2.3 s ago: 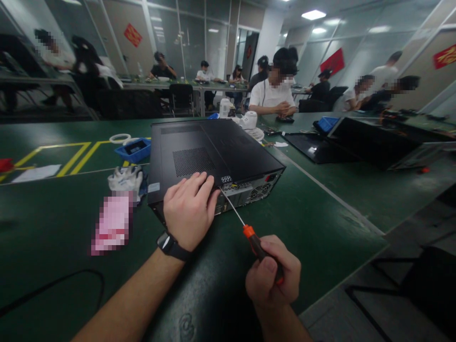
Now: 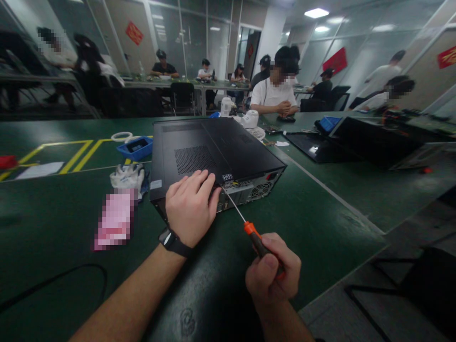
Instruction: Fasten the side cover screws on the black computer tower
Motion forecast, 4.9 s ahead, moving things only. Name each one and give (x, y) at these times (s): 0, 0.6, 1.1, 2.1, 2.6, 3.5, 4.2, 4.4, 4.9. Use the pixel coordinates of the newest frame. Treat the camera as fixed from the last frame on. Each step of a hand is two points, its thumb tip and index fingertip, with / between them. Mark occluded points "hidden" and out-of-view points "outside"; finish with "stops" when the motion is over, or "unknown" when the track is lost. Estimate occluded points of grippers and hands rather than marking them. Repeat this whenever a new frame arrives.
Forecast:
orange and black screwdriver: (249, 229) (247, 230) (248, 231) (260, 225) (285, 161) (286, 163) (285, 159) (283, 157) (281, 164)
left hand: (217, 190)/(216, 176) (217, 191)/(217, 176) (217, 191)/(217, 176) (217, 190)/(215, 176) (213, 193)/(206, 172) (199, 198)/(185, 178) (198, 195)/(186, 181) (200, 194)/(189, 178) (202, 193)/(189, 177)
right hand: (265, 257)/(265, 244) (260, 262)/(263, 247) (260, 261)/(264, 247) (268, 254)/(276, 241) (282, 177)/(292, 168) (289, 174)/(294, 168) (285, 171)/(291, 166) (284, 168)/(289, 163) (272, 186)/(288, 175)

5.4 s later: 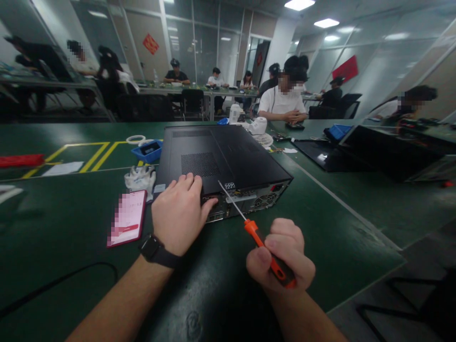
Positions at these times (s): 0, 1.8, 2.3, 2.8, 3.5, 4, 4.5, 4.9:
orange and black screwdriver: (251, 227) (250, 235) (250, 237) stops
right hand: (259, 247)/(266, 247) (268, 272)/(261, 254) (269, 279)/(264, 255) (266, 273)/(262, 262) (264, 273)/(262, 259) (266, 268)/(263, 257) (273, 273)/(271, 256) (268, 275)/(265, 260)

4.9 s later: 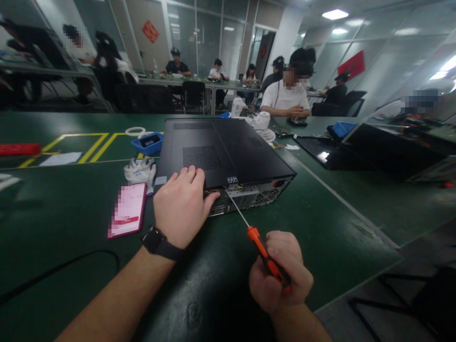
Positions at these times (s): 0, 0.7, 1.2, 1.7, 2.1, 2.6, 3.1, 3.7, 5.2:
right hand: (271, 270)/(269, 255) (265, 267)/(266, 256) (264, 267)/(267, 255) (266, 272)/(268, 256) (265, 270)/(266, 258) (266, 271)/(267, 257) (265, 261)/(273, 254) (269, 265)/(280, 257) (267, 263)/(271, 254)

